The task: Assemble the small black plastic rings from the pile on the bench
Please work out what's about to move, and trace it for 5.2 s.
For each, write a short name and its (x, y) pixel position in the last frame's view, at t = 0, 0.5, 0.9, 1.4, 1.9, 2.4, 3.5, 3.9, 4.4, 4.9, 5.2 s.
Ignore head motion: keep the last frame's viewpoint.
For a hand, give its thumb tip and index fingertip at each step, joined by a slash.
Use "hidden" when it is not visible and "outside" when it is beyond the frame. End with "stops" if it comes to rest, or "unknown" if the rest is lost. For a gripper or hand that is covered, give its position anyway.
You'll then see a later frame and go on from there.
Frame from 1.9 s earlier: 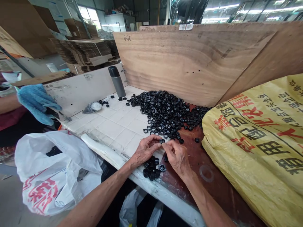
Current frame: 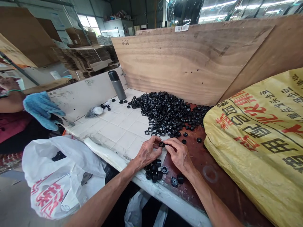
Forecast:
small bunch of assembled black rings: (154, 171) (154, 171) (154, 171) (154, 171) (154, 171) (154, 171) (154, 171) (154, 171) (154, 171) (154, 171) (148, 182)
left hand: (160, 148)/(161, 142) (163, 145)/(164, 138) (164, 147)/(163, 140) (165, 147)/(163, 141) (165, 148)/(164, 142) (166, 149)/(165, 145) (165, 147)/(163, 143) (164, 147)/(163, 143) (164, 147)/(162, 143) (164, 150)/(167, 147) (157, 162)/(162, 157)
right hand: (168, 146)/(164, 143) (168, 144)/(168, 141) (167, 145)/(168, 143) (167, 145)/(168, 143) (168, 143)/(168, 137) (168, 143)/(169, 152) (168, 144)/(167, 150) (167, 145)/(166, 148) (167, 146)/(166, 148) (167, 145)/(169, 152) (184, 148)/(186, 148)

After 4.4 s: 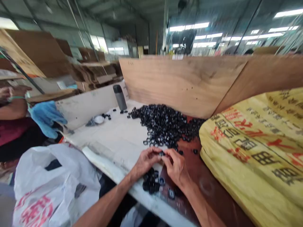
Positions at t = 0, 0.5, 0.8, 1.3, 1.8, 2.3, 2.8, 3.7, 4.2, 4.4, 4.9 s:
small bunch of assembled black rings: (151, 181) (151, 181) (146, 191) (155, 206) outside outside hidden hidden hidden hidden hidden
left hand: (162, 158)/(161, 154) (162, 161)/(165, 158) (155, 173)/(160, 169) (162, 224)/(167, 185) outside/(155, 225) outside/(148, 226) (143, 179)/(141, 167) (165, 167)/(164, 146) (157, 165)/(154, 158) (160, 169)/(160, 162) (158, 163)/(161, 162)
right hand: (165, 157)/(164, 159) (165, 156)/(167, 164) (180, 159)/(183, 160) (163, 214)/(164, 184) outside/(147, 207) outside (188, 177)/(195, 164) (169, 153)/(174, 143) (180, 156)/(175, 151) (176, 168)/(176, 164) (171, 166)/(169, 163)

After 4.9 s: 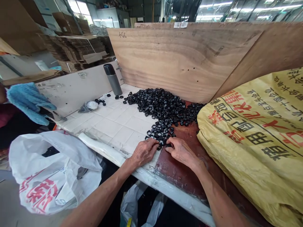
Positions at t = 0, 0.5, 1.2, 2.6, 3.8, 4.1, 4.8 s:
small black plastic ring: (168, 145) (163, 146) (159, 141) (160, 144) (159, 142) (160, 141) (163, 142)
right hand: (169, 148)/(167, 145) (167, 147)/(165, 145) (161, 143)/(159, 139) (162, 141)/(160, 146) (162, 142)/(161, 139) (162, 142)/(160, 144) (161, 141)/(162, 143)

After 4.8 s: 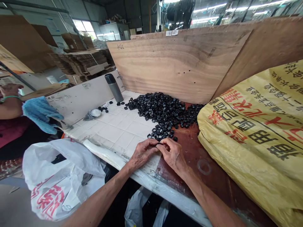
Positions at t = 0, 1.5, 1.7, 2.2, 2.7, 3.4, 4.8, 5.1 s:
small black plastic ring: (159, 144) (155, 148) (154, 145) (161, 170) stops
small black plastic ring: hidden hidden hidden hidden (175, 142) (162, 148) (158, 145) (158, 144)
left hand: (158, 149)/(159, 146) (158, 153)/(159, 148) (157, 150)/(157, 146) (162, 159)/(157, 161) (162, 153)/(162, 146) (159, 153)/(160, 147) (156, 148)/(158, 143) (157, 148)/(158, 143)
right hand: (159, 145)/(161, 146) (159, 147)/(163, 152) (159, 148)/(160, 146) (168, 147)/(174, 152) (177, 145)/(175, 141) (167, 150)/(164, 149) (160, 145)/(159, 149) (160, 145)/(158, 144)

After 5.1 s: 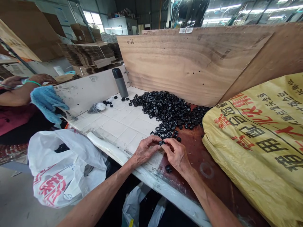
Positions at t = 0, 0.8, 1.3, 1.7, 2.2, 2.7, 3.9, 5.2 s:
small black plastic ring: (161, 143) (163, 144) (162, 144) (161, 145) (161, 143) (159, 142) (175, 179) (175, 179)
small black plastic ring: hidden hidden hidden hidden hidden hidden (174, 142) (163, 144)
left hand: (161, 147)/(163, 142) (161, 146)/(162, 142) (161, 146)/(162, 142) (161, 149)/(163, 145) (160, 147)/(162, 143) (160, 145)/(161, 141) (159, 146)/(157, 139) (162, 149)/(161, 142)
right hand: (164, 144)/(163, 143) (164, 146)/(161, 147) (165, 146)/(163, 143) (165, 143)/(163, 141) (166, 143)/(164, 144) (163, 146)/(163, 147) (173, 145)/(175, 144) (166, 145)/(161, 141)

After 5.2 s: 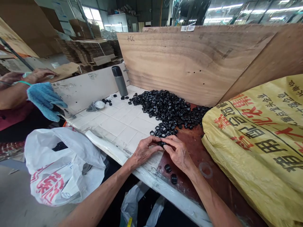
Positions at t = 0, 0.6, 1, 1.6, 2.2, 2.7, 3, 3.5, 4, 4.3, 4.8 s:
small black plastic ring: (162, 144) (162, 146) (162, 145) (161, 144) (160, 150) (163, 157) stops
small black plastic ring: hidden hidden hidden hidden hidden (173, 138) (172, 142) (167, 140) (161, 143) stops
left hand: (162, 148)/(160, 141) (162, 150)/(163, 145) (162, 149)/(161, 143) (161, 148)/(161, 143) (161, 154)/(162, 151) (161, 147)/(161, 144) (159, 147)/(160, 144) (160, 147)/(162, 140) (161, 148)/(160, 142) (161, 149)/(162, 144) (159, 145)/(161, 140)
right hand: (166, 144)/(160, 141) (164, 144)/(163, 144) (166, 142)/(164, 144) (163, 145)/(164, 146) (162, 149)/(167, 156) (175, 141)/(172, 136) (172, 144)/(172, 143) (167, 143)/(166, 140) (165, 144)/(162, 142) stops

